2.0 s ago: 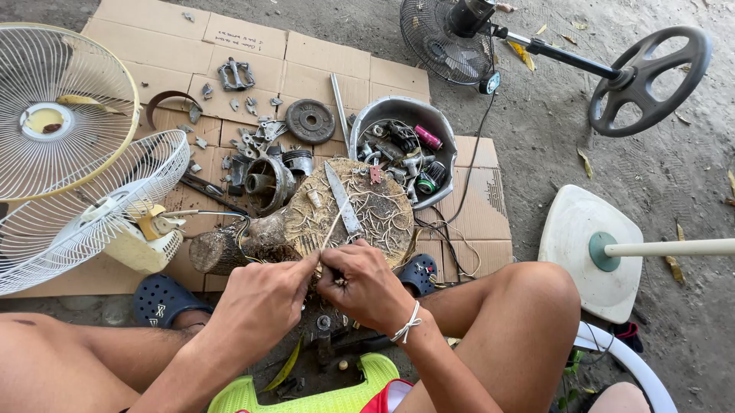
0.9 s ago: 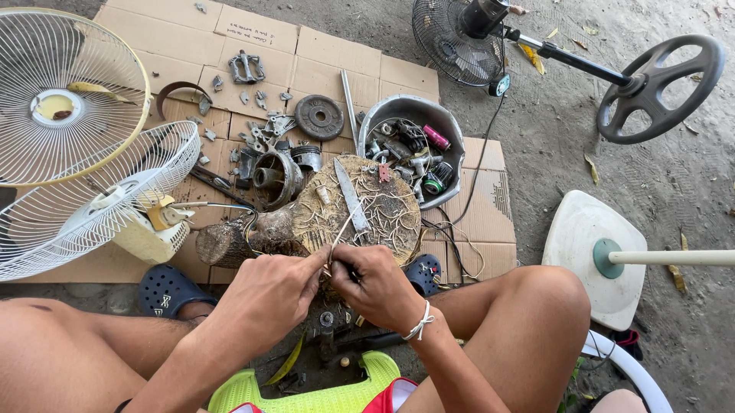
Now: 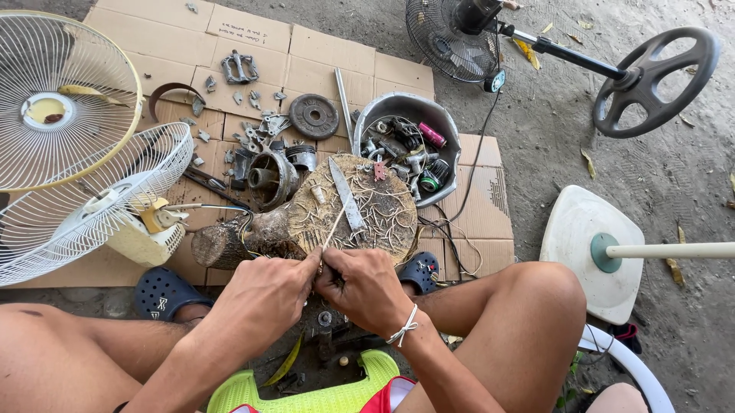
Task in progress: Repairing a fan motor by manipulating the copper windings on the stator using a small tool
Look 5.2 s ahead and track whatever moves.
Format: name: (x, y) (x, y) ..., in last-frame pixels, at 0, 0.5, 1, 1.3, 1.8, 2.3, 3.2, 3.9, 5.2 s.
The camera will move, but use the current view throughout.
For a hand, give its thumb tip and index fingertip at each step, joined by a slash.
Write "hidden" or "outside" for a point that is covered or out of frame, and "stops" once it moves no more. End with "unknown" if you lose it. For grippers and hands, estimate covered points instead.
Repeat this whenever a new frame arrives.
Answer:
cream insulated copper wire: (327, 242) (328, 251) (329, 248) (332, 247) (334, 244) (334, 252) (322, 242) (322, 246) (338, 272)
left hand: (301, 283)/(310, 242) (301, 286)/(312, 263) (323, 269)/(337, 276) (327, 265)/(332, 281) (326, 264)/(331, 278) (313, 273)/(316, 271) (315, 268)/(309, 274) (275, 281)/(281, 273) (309, 271)/(322, 279)
right hand: (326, 268)/(326, 269) (336, 278)/(336, 288) (342, 263)/(343, 259) (341, 256)/(347, 256) (346, 243)/(345, 244) (344, 251)/(345, 260) (324, 271)/(332, 273) (423, 195)/(425, 195) (354, 279)/(341, 264)

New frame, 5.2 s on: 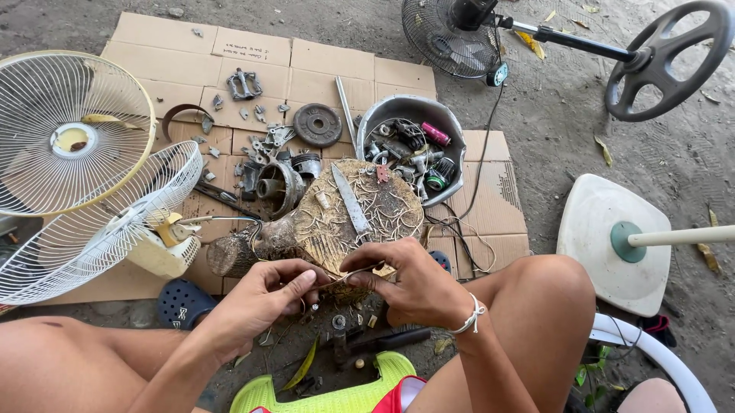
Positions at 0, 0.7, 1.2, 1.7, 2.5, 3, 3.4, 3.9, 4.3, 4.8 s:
cream insulated copper wire: (340, 278) (326, 270) (318, 251) (321, 265) (337, 265) (330, 257) (335, 276) (335, 278) (330, 259) (334, 259)
left hand: (313, 278)/(327, 285) (313, 275)/(315, 263) (309, 264)/(316, 256) (319, 279)/(322, 273) (335, 278)/(340, 273) (330, 268)/(325, 274) (322, 281)/(322, 283) (319, 295)/(320, 290) (325, 262)/(321, 298) (329, 265)/(323, 287)
right hand: (354, 283)/(341, 269) (335, 261)/(338, 256) (329, 261)/(329, 253) (328, 279)/(324, 241) (346, 267)/(341, 259) (338, 243)/(331, 250) (339, 256)/(342, 263) (337, 289)/(353, 301) (331, 260)/(343, 270) (339, 252)/(348, 258)

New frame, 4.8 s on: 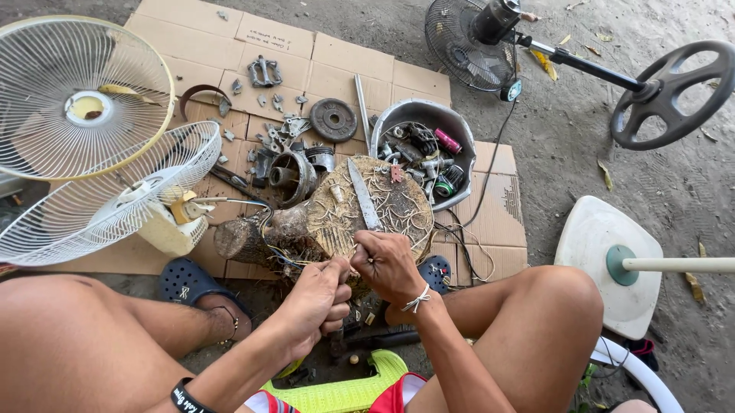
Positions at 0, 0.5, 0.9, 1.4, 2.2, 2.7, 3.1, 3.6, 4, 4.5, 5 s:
cream insulated copper wire: (351, 255) (366, 243) (382, 234) (352, 266) (357, 244) (350, 242) (363, 244) (372, 270) (389, 258) (367, 292) (308, 295)
left hand: (345, 259)/(339, 281) (351, 264)/(347, 274) (361, 271)/(365, 286) (340, 268)/(320, 303) (331, 264)/(316, 298) (335, 258)/(338, 279) (355, 261)/(345, 289) (364, 274)/(358, 301) (369, 284)/(364, 314) (281, 341)/(262, 374) (304, 285)/(284, 326)
right hand: (357, 248)/(364, 255) (378, 227)/(382, 245) (395, 220)/(397, 237) (366, 239)/(350, 234) (344, 254)/(343, 269) (358, 258)/(354, 264) (376, 222)/(379, 260) (383, 220)/(390, 237) (404, 212)/(407, 236) (533, 206)/(519, 224) (372, 209)/(393, 171)

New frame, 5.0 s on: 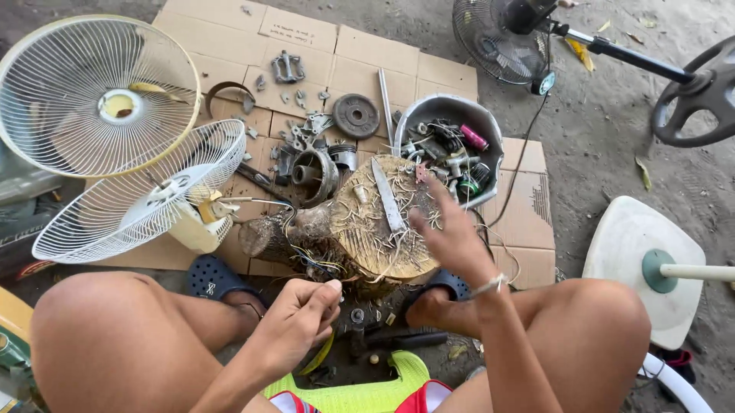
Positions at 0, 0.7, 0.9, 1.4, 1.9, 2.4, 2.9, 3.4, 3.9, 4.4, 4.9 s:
cream insulated copper wire: (341, 297) (419, 258) (410, 254) (410, 243) (407, 263) (393, 250) (397, 257) (406, 262) (407, 262) (403, 255) (411, 260)
left hand: (337, 286)/(318, 326) (378, 318)/(350, 343) (355, 286)/(348, 264) (392, 247)/(400, 241) (401, 278)/(411, 272) (389, 285)/(400, 279) (388, 273)/(394, 265) (398, 281)/(396, 279) (393, 279)/(396, 274) (387, 274)/(394, 269) (405, 269)/(403, 294)
right hand: (405, 213)/(426, 173) (422, 258)/(421, 252) (413, 270)/(411, 261) (422, 256)/(423, 243) (398, 283)/(389, 258) (397, 271)/(405, 288) (401, 268)/(406, 278) (411, 261)/(417, 274) (419, 254)/(421, 268) (408, 254)/(383, 245) (434, 239)/(429, 244)

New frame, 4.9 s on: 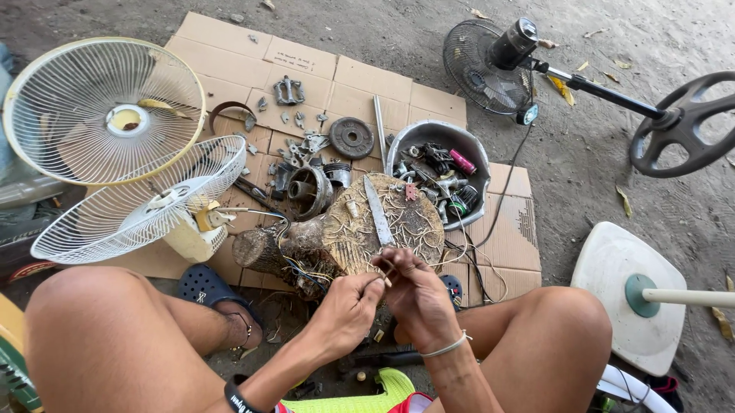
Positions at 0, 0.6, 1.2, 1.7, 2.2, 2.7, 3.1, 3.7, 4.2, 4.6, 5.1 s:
cream insulated copper wire: (385, 275) (401, 271) (382, 281) (334, 276) (357, 280) (358, 279) (342, 244) (341, 242) (361, 267) (362, 273) (367, 260)
left hand: (378, 284)/(376, 310) (399, 289)/(385, 327) (359, 319)/(333, 347) (313, 273)/(314, 298) (346, 281)/(348, 272) (346, 285)/(355, 286) (330, 260)/(336, 251) (336, 238)/(344, 240) (360, 276)/(364, 276) (358, 272)/(361, 283) (369, 268)/(372, 281)
right hand: (407, 255)/(402, 259) (421, 247)/(421, 254) (456, 223)/(456, 215) (365, 285)/(364, 284) (368, 287)/(364, 282) (367, 281)/(360, 272) (323, 309)/(325, 316) (264, 339)/(264, 341) (364, 279)/(355, 261) (370, 277)/(368, 271) (366, 260)/(358, 261)

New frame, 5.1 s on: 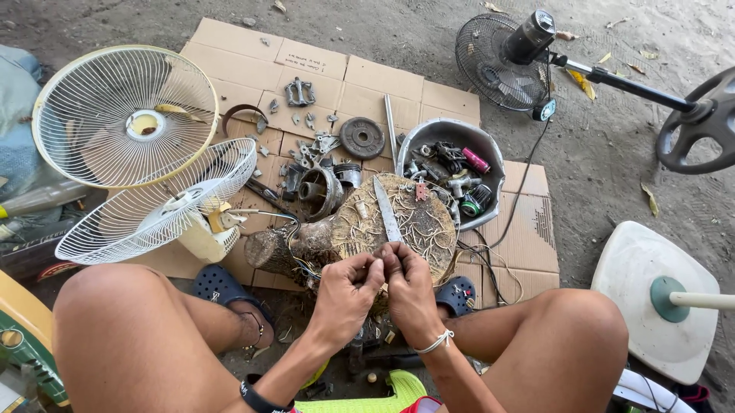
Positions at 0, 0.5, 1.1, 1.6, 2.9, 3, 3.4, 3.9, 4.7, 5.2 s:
cream insulated copper wire: (382, 259) (386, 278) (379, 278) (400, 228) (398, 231) (392, 234) (378, 236) stops
left hand: (385, 267)/(387, 280) (380, 289)/(375, 291) (369, 285)/(361, 287) (393, 235)/(389, 243) (382, 239)/(378, 246) (377, 242)/(373, 245) (372, 250)/(368, 258) (369, 249)/(375, 257) (364, 266)/(356, 272) (378, 250)/(375, 263)
right hand: (381, 259)/(373, 260) (389, 289)/(395, 307) (386, 292)/(395, 301) (400, 244)/(408, 259) (404, 228)/(411, 245) (397, 236)/(403, 240) (381, 236)/(390, 246) (384, 240)/(389, 242) (371, 261)/(385, 270) (379, 243)/(395, 255)

